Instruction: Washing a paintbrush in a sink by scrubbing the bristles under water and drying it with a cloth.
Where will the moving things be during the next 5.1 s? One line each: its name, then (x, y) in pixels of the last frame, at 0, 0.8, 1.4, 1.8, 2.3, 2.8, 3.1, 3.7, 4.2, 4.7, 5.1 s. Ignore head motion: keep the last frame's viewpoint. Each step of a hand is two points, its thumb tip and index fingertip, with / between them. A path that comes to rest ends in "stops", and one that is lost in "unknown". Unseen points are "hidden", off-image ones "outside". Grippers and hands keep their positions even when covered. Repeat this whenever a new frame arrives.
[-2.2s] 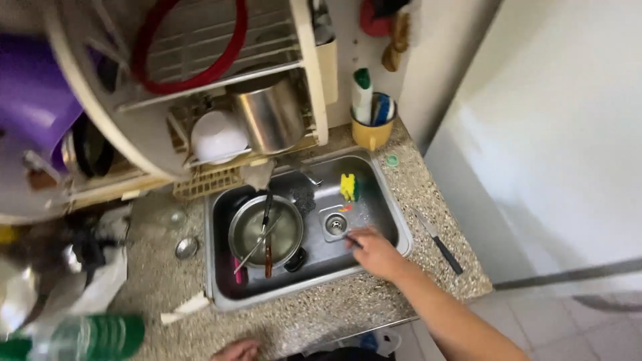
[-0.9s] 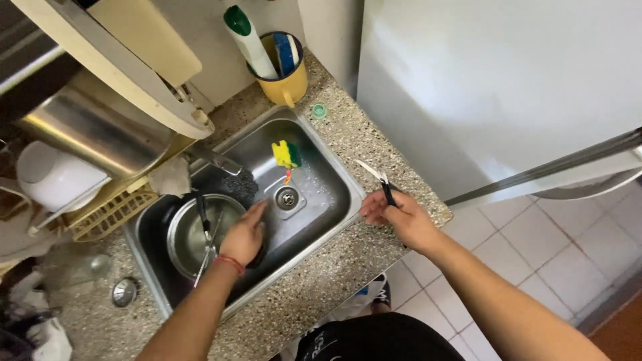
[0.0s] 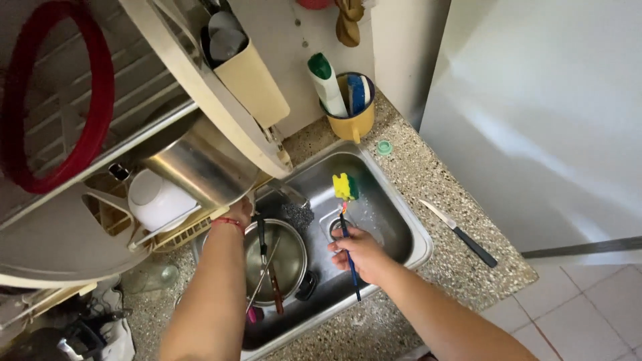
blue-handled paintbrush: (349, 255) (347, 252) (369, 243) (364, 253) (359, 249) (354, 244) (350, 257) (346, 270) (349, 253) (352, 251) (347, 256)
left hand: (232, 193)/(240, 199) (328, 203)/(342, 211) (306, 191)/(350, 173) (304, 209)/(367, 187) (350, 209)/(363, 216) (335, 221)/(344, 217) (323, 237)/(348, 214) (328, 227)/(336, 218) (319, 218)/(330, 208) (291, 216)/(318, 198) (312, 210)/(330, 216)
right hand: (338, 242)/(333, 233) (329, 227)/(321, 222) (355, 234)/(350, 236) (346, 255)/(359, 264) (348, 241)/(347, 222) (337, 241)/(333, 238) (339, 242)/(328, 253) (326, 239)/(315, 233) (327, 224)/(320, 225) (331, 223)/(323, 222) (330, 220)/(324, 222)

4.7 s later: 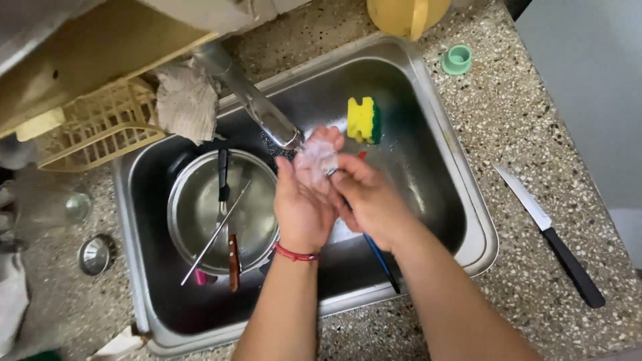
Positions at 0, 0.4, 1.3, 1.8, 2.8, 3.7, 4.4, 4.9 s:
blue-handled paintbrush: (363, 230) (352, 235) (340, 213) (324, 214) (335, 214) (340, 210) (374, 172) (368, 179)
left hand: (268, 155)/(322, 130) (308, 149)/(337, 165) (309, 151)/(320, 150) (312, 152)/(323, 146) (323, 164)/(331, 155) (315, 144)/(331, 137) (243, 161)/(331, 130) (319, 151)/(330, 145)
right hand: (336, 176)/(323, 172) (335, 170)/(325, 172) (319, 159)/(316, 169) (305, 160)/(304, 168) (335, 157)/(327, 165) (321, 158)/(310, 158) (342, 166)/(339, 165) (338, 167)/(327, 163)

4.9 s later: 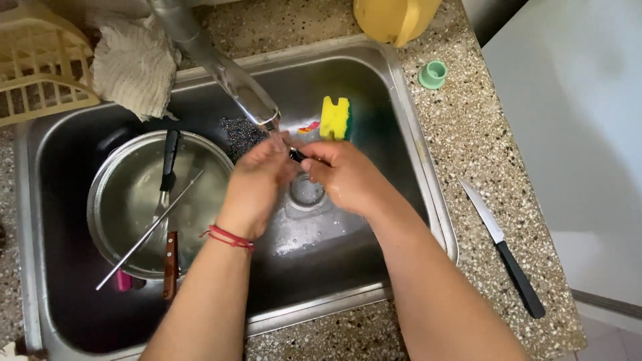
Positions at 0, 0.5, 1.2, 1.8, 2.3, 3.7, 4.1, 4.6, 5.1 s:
left hand: (288, 145)/(300, 140) (298, 160)/(298, 146) (282, 152)/(297, 151) (297, 162)/(301, 144) (296, 166)/(298, 159) (282, 162)/(286, 175) (286, 162)/(294, 149) (253, 133)/(271, 141) (231, 140)/(298, 114)
right hand: (306, 164)/(294, 160) (302, 167)/(297, 159) (302, 175)/(300, 167) (294, 175)/(308, 164) (296, 176)/(309, 166) (301, 169)/(311, 162) (304, 176)/(307, 163) (299, 177)/(306, 166) (299, 164)/(289, 165)

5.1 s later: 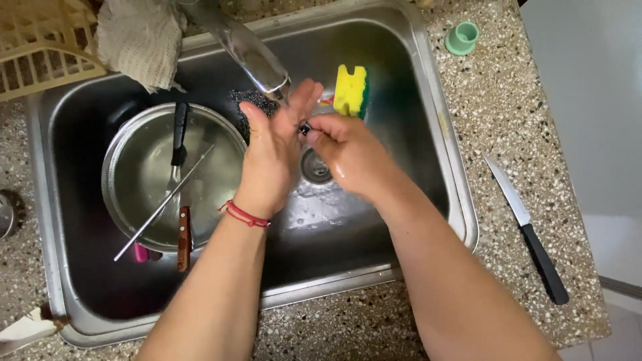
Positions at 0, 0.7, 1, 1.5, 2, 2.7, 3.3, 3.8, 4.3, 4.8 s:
blue-handled paintbrush: (346, 155) (335, 156) (324, 155) (313, 158) (311, 163) (315, 164) (313, 168) (326, 177) (324, 178) (333, 169)
left hand: (241, 110)/(312, 82) (314, 135)/(326, 102) (309, 118)/(323, 104) (314, 118)/(326, 109) (307, 130)/(315, 126) (298, 121)/(302, 136) (297, 120)/(299, 138) (313, 135)/(326, 123) (296, 111)/(296, 113) (297, 107)/(296, 114)
right hand: (313, 137)/(303, 138) (315, 117)/(306, 134) (310, 118)/(298, 131) (303, 126)/(291, 137) (308, 138)/(299, 145) (308, 139)/(301, 145) (306, 143)/(297, 144) (309, 136)/(302, 146) (307, 140)/(296, 143) (310, 143)/(301, 144)

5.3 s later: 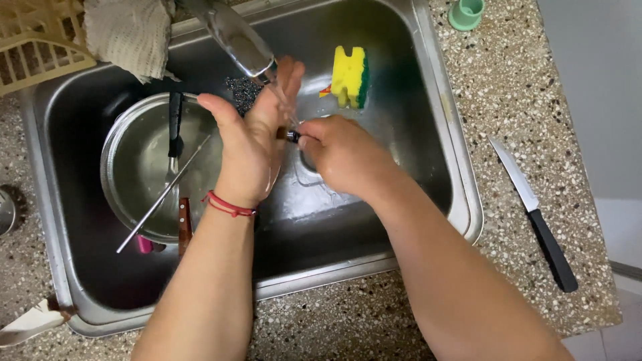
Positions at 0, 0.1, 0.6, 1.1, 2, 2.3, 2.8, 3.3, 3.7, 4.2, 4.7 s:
blue-handled paintbrush: (341, 153) (346, 162) (350, 154) (341, 151) (316, 167) (310, 169) (296, 134) (289, 120) (290, 121) (287, 121) (302, 143)
left hand: (205, 99)/(291, 63) (212, 103)/(292, 66) (224, 102)/(302, 76) (286, 143)/(304, 129) (270, 115)/(281, 94) (222, 97)/(266, 81) (299, 155)/(309, 129) (297, 131)/(298, 134) (295, 133)/(296, 133) (291, 126)/(291, 134) (311, 143)/(295, 149)
right hand: (303, 139)/(308, 159) (296, 153)/(312, 166) (304, 129)/(303, 149) (304, 125)/(299, 126) (293, 143)/(289, 137) (293, 132)/(287, 116) (293, 125)/(281, 102) (288, 118)/(286, 92) (291, 120)/(291, 99) (283, 122)/(285, 102) (288, 108)/(290, 112)

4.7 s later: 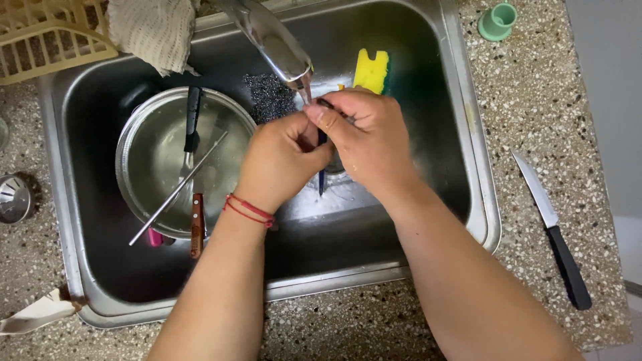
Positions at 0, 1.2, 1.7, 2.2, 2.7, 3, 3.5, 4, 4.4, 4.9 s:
blue-handled paintbrush: (322, 145) (345, 164) (349, 167) (351, 172) (353, 166) (353, 146) (357, 148) (356, 138) stops
left hand: (330, 145)/(314, 150) (312, 125)/(310, 122) (307, 131)/(309, 134) (313, 133)/(310, 134) (311, 144)/(313, 96) (317, 129)/(335, 111) (313, 116)/(317, 109) (299, 122)/(312, 98) (309, 126)/(317, 120) (308, 125)/(317, 120)
right hand: (313, 109)/(314, 114) (323, 128)/(315, 116) (323, 134)/(312, 127) (320, 135)/(309, 133) (322, 136)/(313, 128) (322, 134)/(323, 137) (321, 135)/(317, 139) (323, 132)/(315, 125) stops

